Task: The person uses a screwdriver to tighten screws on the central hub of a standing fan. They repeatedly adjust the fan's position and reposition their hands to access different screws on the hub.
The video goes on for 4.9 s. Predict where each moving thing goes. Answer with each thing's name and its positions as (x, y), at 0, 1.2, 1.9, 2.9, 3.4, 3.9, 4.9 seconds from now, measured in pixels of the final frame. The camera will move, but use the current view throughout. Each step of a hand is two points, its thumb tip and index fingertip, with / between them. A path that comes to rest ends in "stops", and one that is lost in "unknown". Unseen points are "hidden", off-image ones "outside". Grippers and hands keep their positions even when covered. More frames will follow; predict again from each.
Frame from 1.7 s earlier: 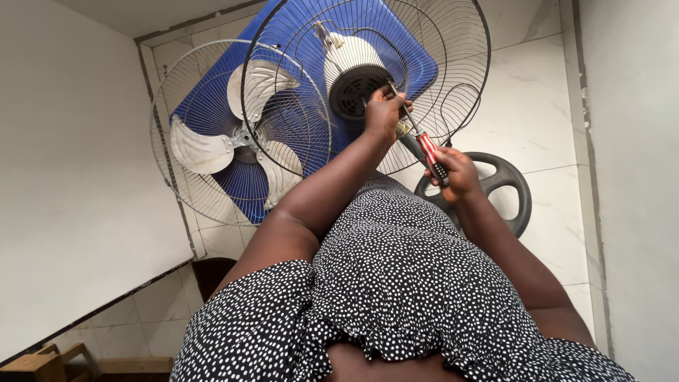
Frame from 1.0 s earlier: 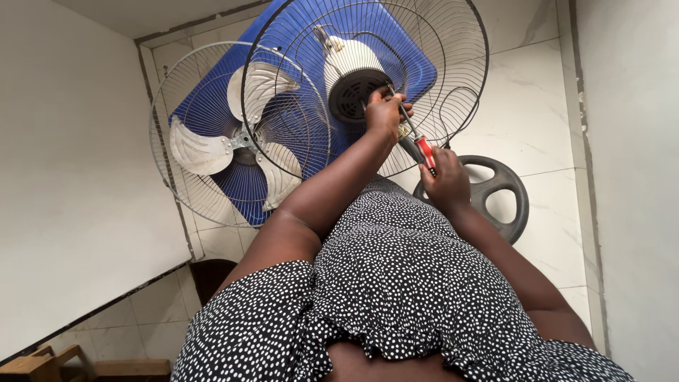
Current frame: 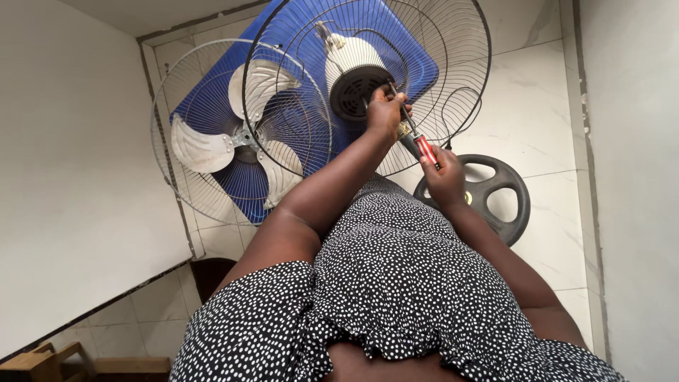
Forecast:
right hand: (427, 156)/(430, 148) (435, 147)/(417, 151) (438, 143)/(421, 146) (447, 146)/(438, 144) (427, 162)/(435, 145) (447, 147)/(429, 149) (452, 145)/(438, 147)

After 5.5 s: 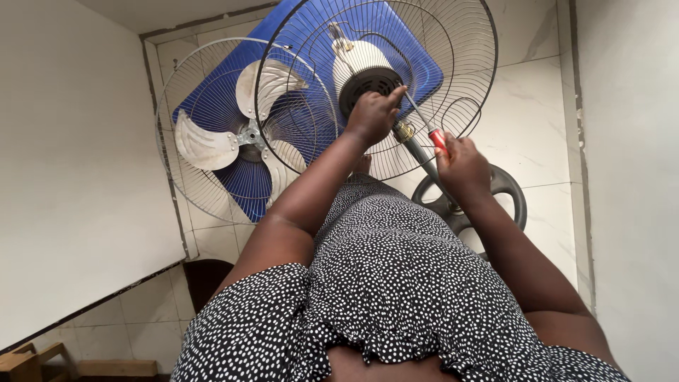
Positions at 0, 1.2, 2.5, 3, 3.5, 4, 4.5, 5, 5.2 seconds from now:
red-handled screwdriver: (435, 135) (443, 144) (439, 148) (439, 145) (428, 148) (427, 150) (426, 153) (427, 151) (418, 129)
left hand: (397, 109)/(405, 88) (412, 114)/(425, 107) (406, 108)/(418, 95) (403, 112)/(409, 106) (397, 113)/(399, 108) (395, 115)/(397, 111) (396, 116)/(400, 111) (409, 113)/(406, 115) (415, 116)/(404, 122)
right hand: (440, 150)/(447, 135) (454, 164)/(457, 152) (451, 155)/(436, 156) (442, 155)/(442, 156) (426, 160)/(431, 156) (434, 145)/(417, 152) (428, 143)/(418, 151) (426, 128)/(412, 149) (412, 134)/(415, 148)

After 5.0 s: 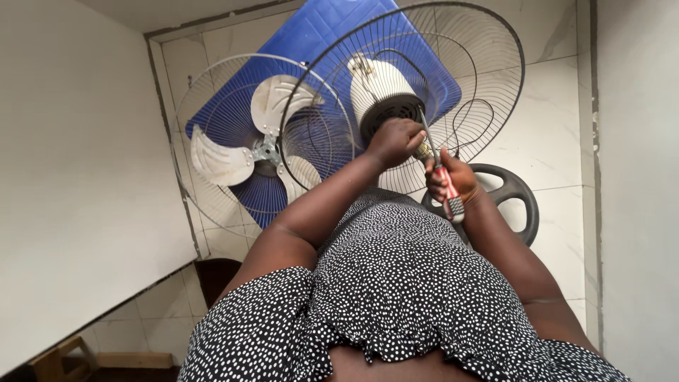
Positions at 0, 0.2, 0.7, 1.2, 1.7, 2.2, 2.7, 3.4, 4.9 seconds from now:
red-handled screwdriver: (441, 172) (431, 147) (436, 167) (437, 124) (451, 156) (438, 157) (449, 158) (440, 153) (459, 152)
standing fan with black wire guard: (387, 108) (390, 104) (390, 96) (392, 86) (393, 87) (391, 87) (389, 89) (387, 91) (390, 95)
left hand: (425, 134)/(421, 135) (430, 137)/(419, 142) (428, 130)/(416, 135) (418, 112)/(420, 107) (420, 112)/(422, 110) (422, 105)/(419, 100) (432, 104)/(424, 117) (429, 105)/(419, 119) (438, 109)/(427, 121)
right hand: (441, 149)/(427, 169) (426, 153)/(429, 165) (436, 144)/(432, 138) (437, 132)/(429, 127) (445, 126)/(432, 126) (431, 126)/(427, 126) (438, 117)/(431, 121) (433, 182)/(446, 143) (477, 160)/(463, 161)

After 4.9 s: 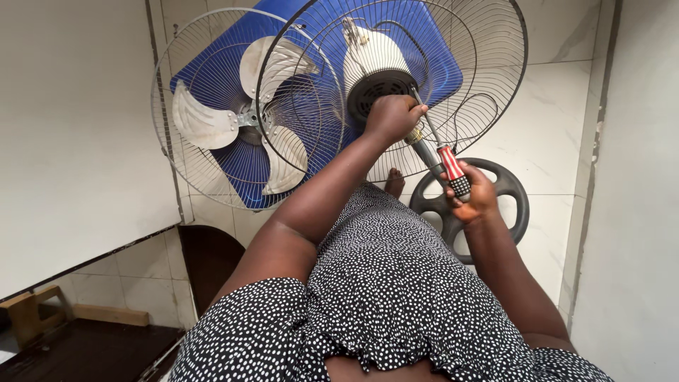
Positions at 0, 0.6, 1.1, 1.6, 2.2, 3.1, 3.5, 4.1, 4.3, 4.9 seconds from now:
red-handled screwdriver: (445, 154) (429, 156) (430, 156) (435, 153) (425, 154) (425, 153) (421, 149) (430, 140) (426, 142) (437, 147)
standing fan with black wire guard: (380, 85) (375, 85) (378, 83) (378, 84) (377, 83) (376, 80) (371, 80) (372, 75) (374, 75) (375, 70)
left hand: (427, 107)/(415, 117) (421, 105)/(409, 117) (423, 106)/(412, 115) (427, 108)/(410, 120) (422, 111)/(406, 122) (418, 125)/(422, 123) (420, 119)/(417, 120) (425, 113)/(424, 108) (424, 118)/(423, 110) (404, 87)/(408, 84)
right hand: (461, 164)/(448, 164) (426, 182)/(440, 172) (447, 170)/(433, 167) (442, 173)/(440, 162) (431, 166)/(422, 165) (436, 155)/(414, 169) (416, 186)/(433, 160) (454, 157)/(435, 154) (437, 169)/(430, 156) (436, 172)/(445, 154)

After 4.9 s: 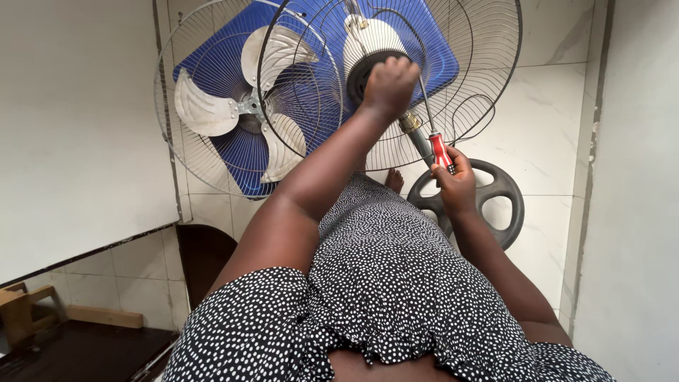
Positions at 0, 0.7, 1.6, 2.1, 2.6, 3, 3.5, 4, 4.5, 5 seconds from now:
red-handled screwdriver: (436, 141) (437, 141) outside outside outside (506, 91) (557, 193) outside outside outside
standing fan with black wire guard: (376, 64) (380, 67) (375, 61) (376, 61) (400, 84) (437, 129) (465, 165) (521, 175) (528, 182) (517, 181)
left hand: (404, 81)/(408, 78) (412, 73)/(413, 72) (406, 68)/(407, 69) (406, 74)/(406, 75) (427, 102)/(425, 106) (457, 149)/(454, 152) (487, 186)/(478, 189) (531, 201)/(527, 204) (550, 204)/(543, 208) (532, 202)/(533, 202)
right hand: (436, 166)/(444, 148) (434, 165)/(444, 148) outside outside (454, 24)/outside (504, 111)/(526, 101) (542, 202)/(570, 202) (645, 234)/outside outside (664, 239)/outside

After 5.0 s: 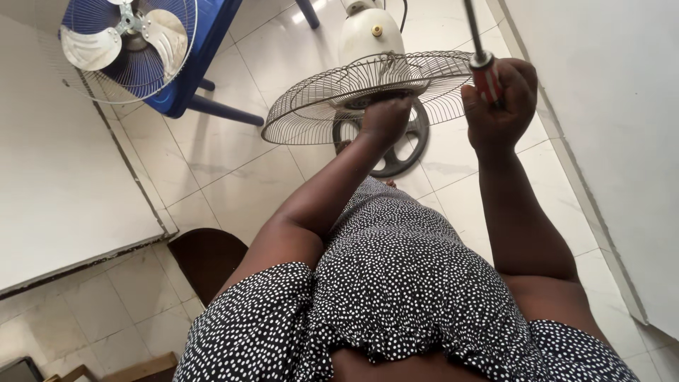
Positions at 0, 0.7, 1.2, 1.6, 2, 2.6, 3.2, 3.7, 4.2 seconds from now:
red-handled screwdriver: (483, 66) (464, 184) (455, 192) (553, 114) (553, 96) (552, 94) (552, 94) (560, 92) (568, 93)
standing fan with black wire guard: (377, 90) (372, 93) (375, 96) (375, 101) (374, 104) (372, 106) (373, 104) (375, 93) (373, 94)
left hand: (401, 107)/(404, 107) (414, 131)/(412, 130) (410, 96)/(418, 106) (413, 103)/(419, 119) (419, 122)/(419, 129) (386, 120)/(386, 129) (385, 125)/(390, 130) (350, 140)/(334, 109) (316, 88)/(305, 74)
right hand: (467, 87)/(490, 70) (455, 199)/(466, 195) (447, 203)/(458, 199) (511, 116)/(540, 110) (512, 96)/(531, 99) (510, 92)/(529, 95) (510, 96)/(528, 95) (514, 89)/(535, 92) (518, 88)/(538, 94)

